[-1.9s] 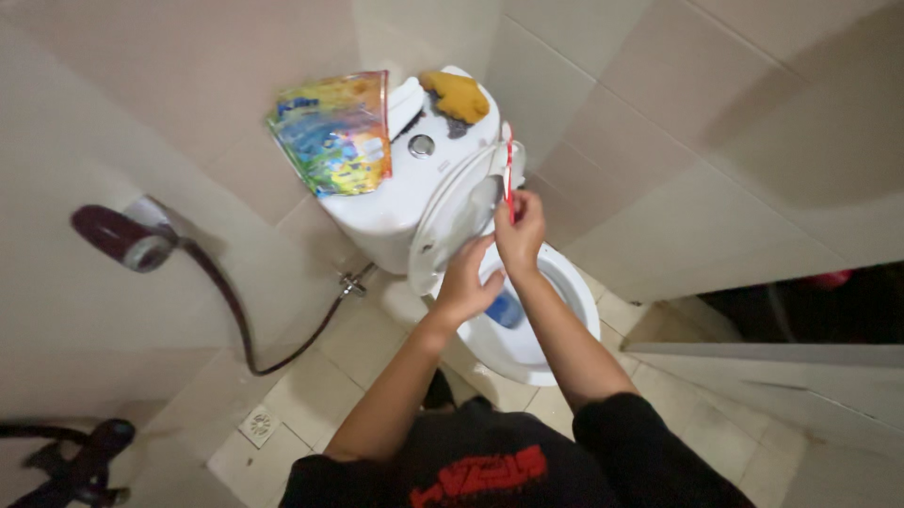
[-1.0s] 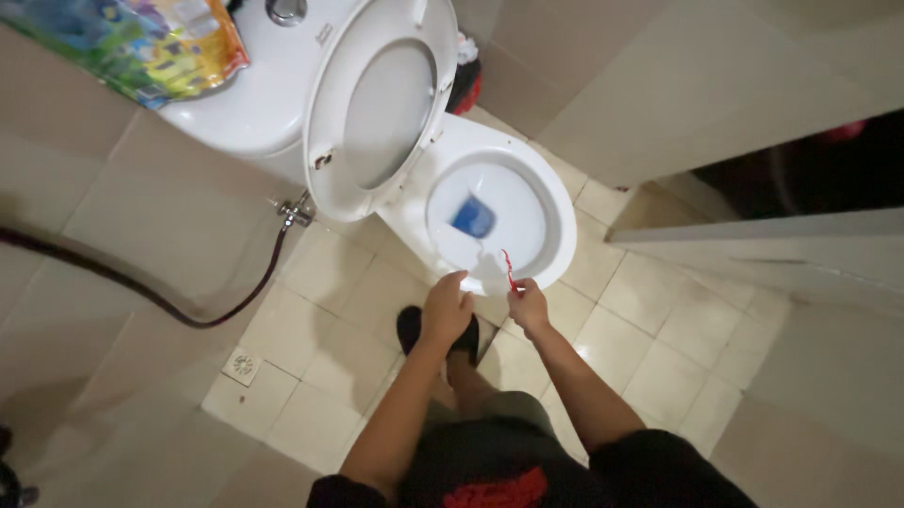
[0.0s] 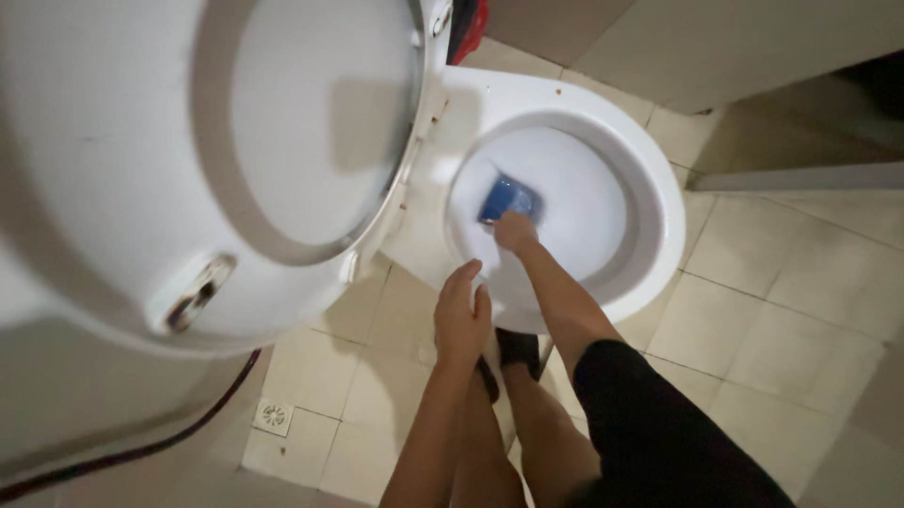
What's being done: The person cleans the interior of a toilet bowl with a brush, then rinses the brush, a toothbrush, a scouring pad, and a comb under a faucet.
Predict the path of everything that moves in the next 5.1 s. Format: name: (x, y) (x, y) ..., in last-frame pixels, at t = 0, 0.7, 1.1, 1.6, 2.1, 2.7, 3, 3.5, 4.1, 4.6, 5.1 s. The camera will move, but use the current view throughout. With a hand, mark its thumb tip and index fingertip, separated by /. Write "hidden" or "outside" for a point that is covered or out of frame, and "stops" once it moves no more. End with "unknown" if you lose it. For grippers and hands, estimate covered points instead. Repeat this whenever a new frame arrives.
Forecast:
red and white toothbrush: (489, 223) (491, 222) (497, 221) (512, 202) (519, 207) (503, 200) (504, 200) (502, 206) (495, 227) (503, 227) (507, 223)
right hand: (493, 222)/(504, 224) (494, 229)/(492, 226) (492, 220)/(496, 234) (516, 194)/(511, 195) (529, 197)/(523, 194) (502, 197)/(503, 207) (499, 200)/(510, 210) (500, 206)/(512, 217) (493, 227)/(507, 234) (501, 231)/(512, 229) (502, 227)/(513, 225)

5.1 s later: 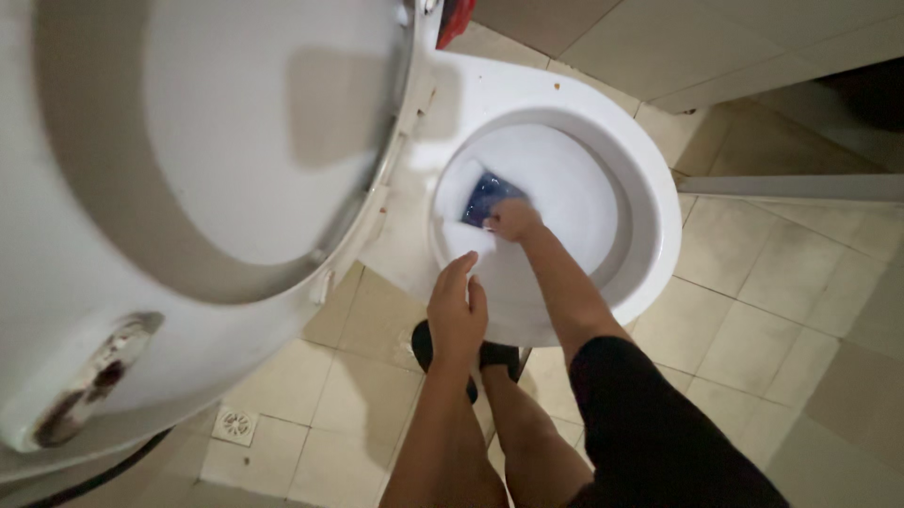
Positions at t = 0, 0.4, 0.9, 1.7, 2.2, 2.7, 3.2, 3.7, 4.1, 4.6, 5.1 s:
red and white toothbrush: (490, 220) (508, 226) (498, 227) (472, 217) (471, 217) (481, 206) (488, 182) (491, 181) (486, 207) (504, 182) (493, 176)
left hand: (473, 279)/(472, 257) (470, 279)/(469, 258) (471, 279)/(471, 256) (460, 275)/(458, 253) (449, 276)/(447, 252) (461, 260)/(458, 237) (469, 261)/(467, 236) (471, 263)/(469, 238) stops
right hand: (485, 224)/(495, 222) (508, 232)/(513, 228) (496, 235)/(506, 229) (471, 219)/(487, 216) (479, 212)/(489, 223) (489, 204)/(488, 211) (494, 182)/(490, 184) (497, 183)/(495, 186) (485, 208)/(490, 219) (516, 202)/(516, 202) (508, 200)/(508, 203)

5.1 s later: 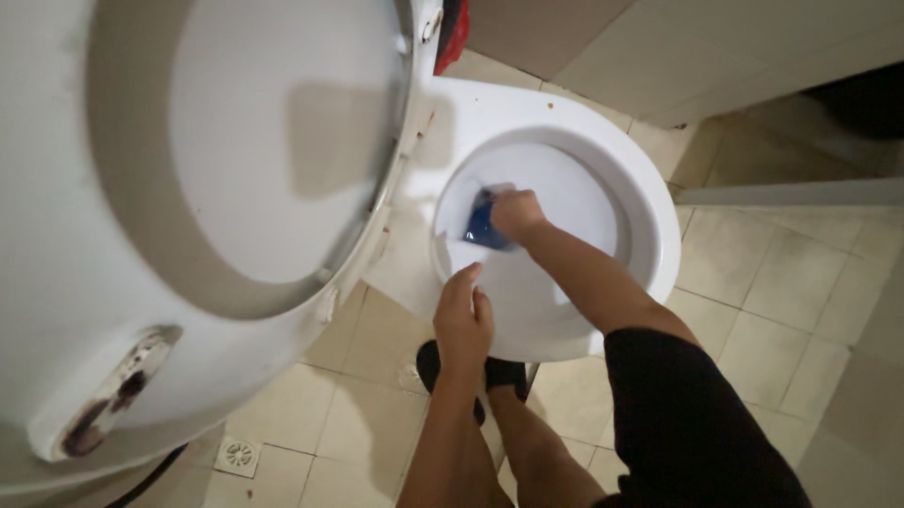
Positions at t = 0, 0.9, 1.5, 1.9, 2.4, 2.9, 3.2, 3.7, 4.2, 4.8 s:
red and white toothbrush: (493, 198) hidden hidden hidden (480, 222) (478, 232) (471, 237) (555, 198) (454, 213) (469, 308)
left hand: (476, 292)/(476, 267) (475, 298)/(473, 274) (473, 300)/(471, 274) (477, 300)/(475, 275) (480, 299)/(479, 273) (474, 299)/(473, 274) (475, 301)/(475, 276) (454, 326)/(451, 297) (452, 355)/(450, 322) (458, 367)/(456, 335)
right hand: (508, 221)/(508, 224) (504, 238)/(506, 240) (496, 232)/(501, 231) (506, 243)/(504, 236) (496, 244)/(486, 225) (482, 233)/(485, 236) (465, 233)/(475, 243) (560, 203)/(551, 206) (459, 236)/(456, 240) (488, 319)/(487, 319)

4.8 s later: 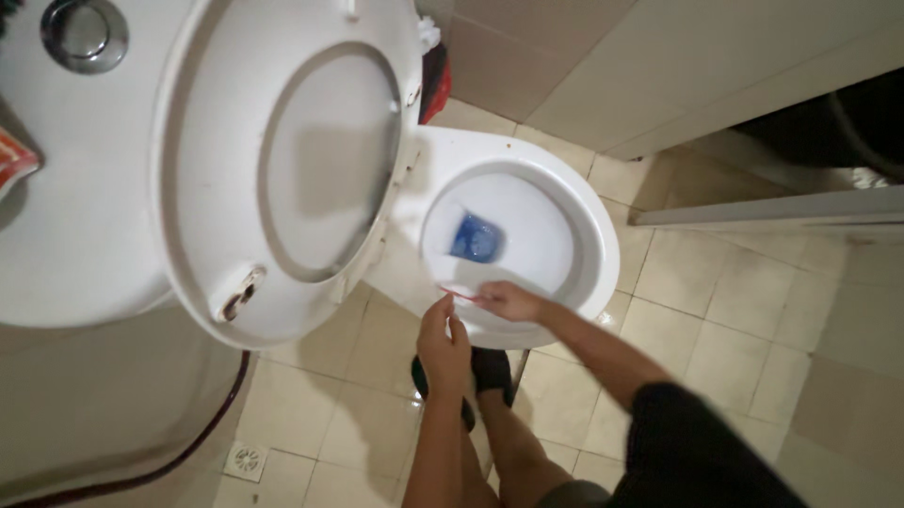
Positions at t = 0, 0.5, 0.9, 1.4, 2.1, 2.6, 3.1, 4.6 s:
red and white toothbrush: (462, 295) (560, 228) (577, 279) (578, 223) (452, 290) (530, 244) (506, 222) (479, 229)
left hand: (452, 317)/(450, 295) (460, 317)/(458, 296) (477, 320)/(476, 298) (469, 326)/(467, 306) (471, 321)/(465, 304) (459, 313)/(455, 294) (461, 294)/(457, 277) (461, 288)/(458, 271)
right hand: (477, 302)/(476, 303) (557, 238)/(551, 235) (583, 288)/(576, 289) (589, 254)/(586, 251) (461, 305)/(465, 305) (550, 261)/(550, 262) (505, 234)/(506, 233) (478, 230)/(478, 236)

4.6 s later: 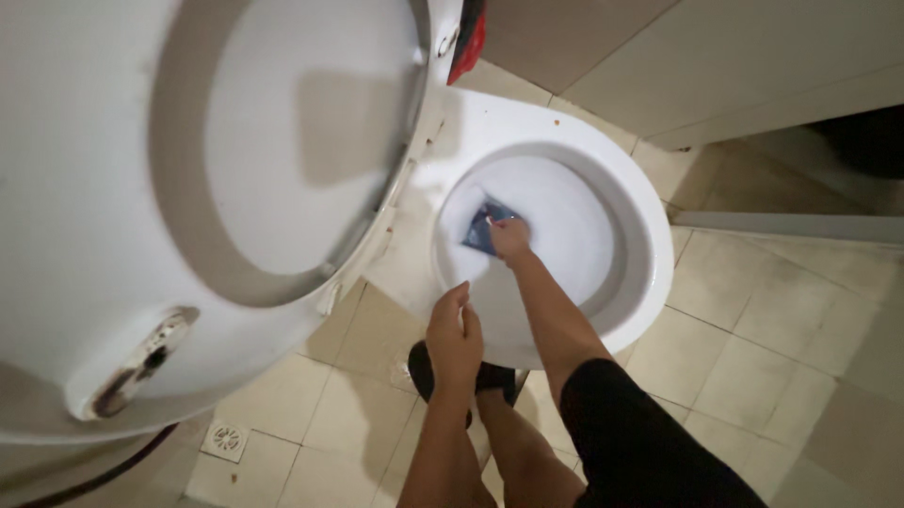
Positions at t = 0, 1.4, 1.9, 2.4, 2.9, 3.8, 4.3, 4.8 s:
red and white toothbrush: (492, 222) (485, 240) (476, 242) (472, 238) (495, 257) (546, 306) (503, 296) (482, 292)
left hand: (465, 307)/(464, 286) (455, 310)/(457, 289) (465, 308)/(466, 286) (472, 304)/(473, 283) (469, 325)/(463, 296) unknown
right hand: (490, 223)/(489, 230) (491, 252)/(501, 243) (478, 238)/(486, 240) (470, 237)/(480, 235) (500, 286)/(507, 280) (556, 336)/(541, 323) (502, 328)/(496, 322) (478, 310)/(476, 303)

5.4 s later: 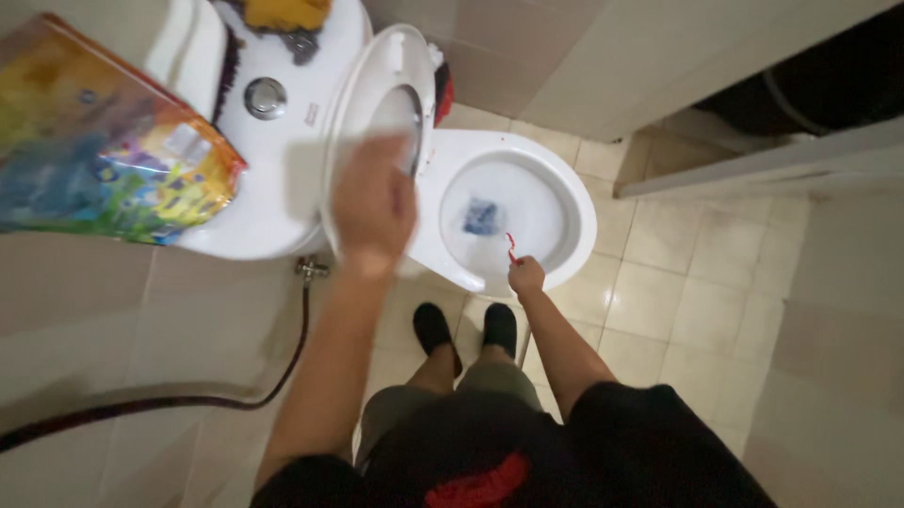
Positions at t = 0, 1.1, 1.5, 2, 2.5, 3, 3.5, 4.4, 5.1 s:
red and white toothbrush: (511, 250) (532, 256) (534, 260) (515, 259) (433, 258) (266, 444) outside outside outside
left hand: (394, 174)/(405, 138) (463, 300)/(468, 282) (465, 299)/(470, 283) (467, 303)/(472, 283) (427, 349)/(412, 324) (313, 459)/(301, 442) outside outside outside
right hand: (510, 258)/(517, 257) (537, 271)/(538, 268) (537, 273)/(540, 268) (518, 270)/(515, 264) (454, 327)/(446, 305) (342, 471)/(322, 452) outside outside outside

